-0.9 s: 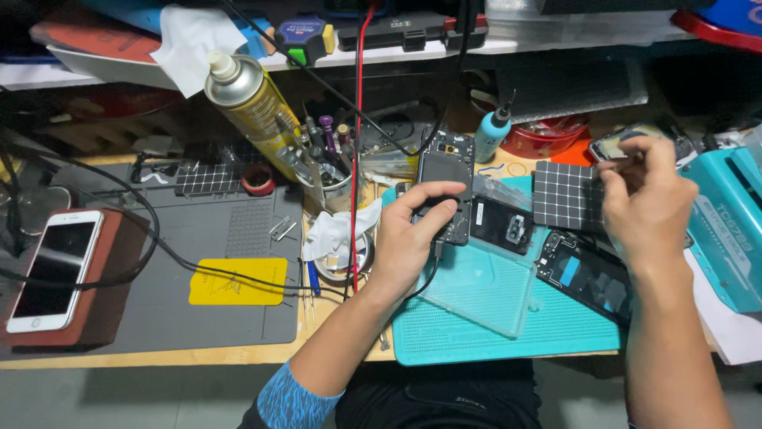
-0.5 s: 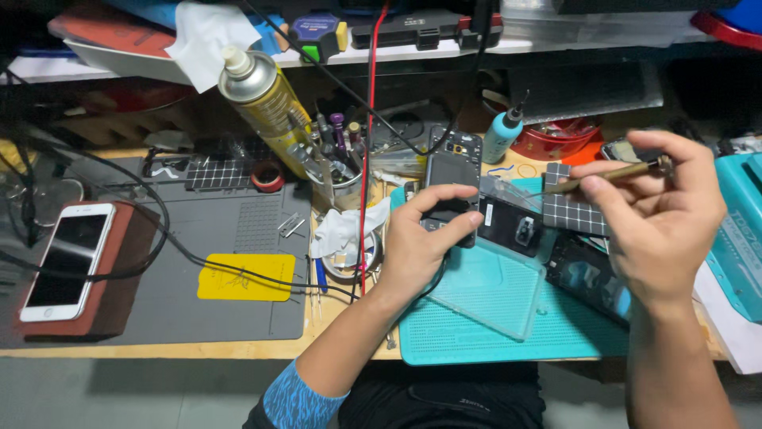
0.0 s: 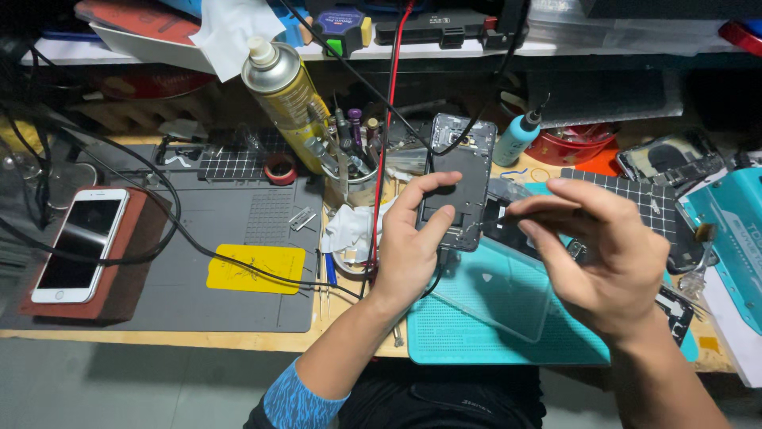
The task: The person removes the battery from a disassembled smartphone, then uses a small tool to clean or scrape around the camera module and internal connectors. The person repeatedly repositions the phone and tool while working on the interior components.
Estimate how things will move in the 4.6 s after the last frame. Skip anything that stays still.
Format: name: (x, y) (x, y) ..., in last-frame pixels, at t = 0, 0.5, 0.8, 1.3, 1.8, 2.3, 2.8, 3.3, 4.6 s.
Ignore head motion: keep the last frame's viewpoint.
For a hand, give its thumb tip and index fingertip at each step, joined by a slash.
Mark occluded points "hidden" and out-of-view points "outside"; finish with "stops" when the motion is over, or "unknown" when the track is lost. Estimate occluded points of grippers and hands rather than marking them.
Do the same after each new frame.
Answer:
disassembled black smartphone: (457, 182) (451, 185) (450, 184) (448, 185) (447, 184) (444, 184) (439, 183) (443, 185) (470, 193)
small precision screwdriver: (542, 216) (525, 226) (522, 227) (518, 229) (518, 226) (505, 205) (493, 202) (493, 209) (574, 189)
left hand: (453, 209)/(458, 177) (445, 212)/(449, 177) (443, 213)/(447, 176) (441, 213)/(444, 175) (442, 212)/(443, 174) (443, 209)/(437, 167) (439, 207)/(432, 163) (442, 212)/(417, 153) (458, 221)/(460, 185)
right hand: (526, 226)/(555, 178) (508, 233)/(529, 192) (504, 232)/(525, 193) (501, 234)/(519, 196) (496, 233)/(514, 193) (500, 218)/(503, 166) (493, 209)/(496, 155) (485, 212)/(495, 163) (577, 181)/(585, 149)

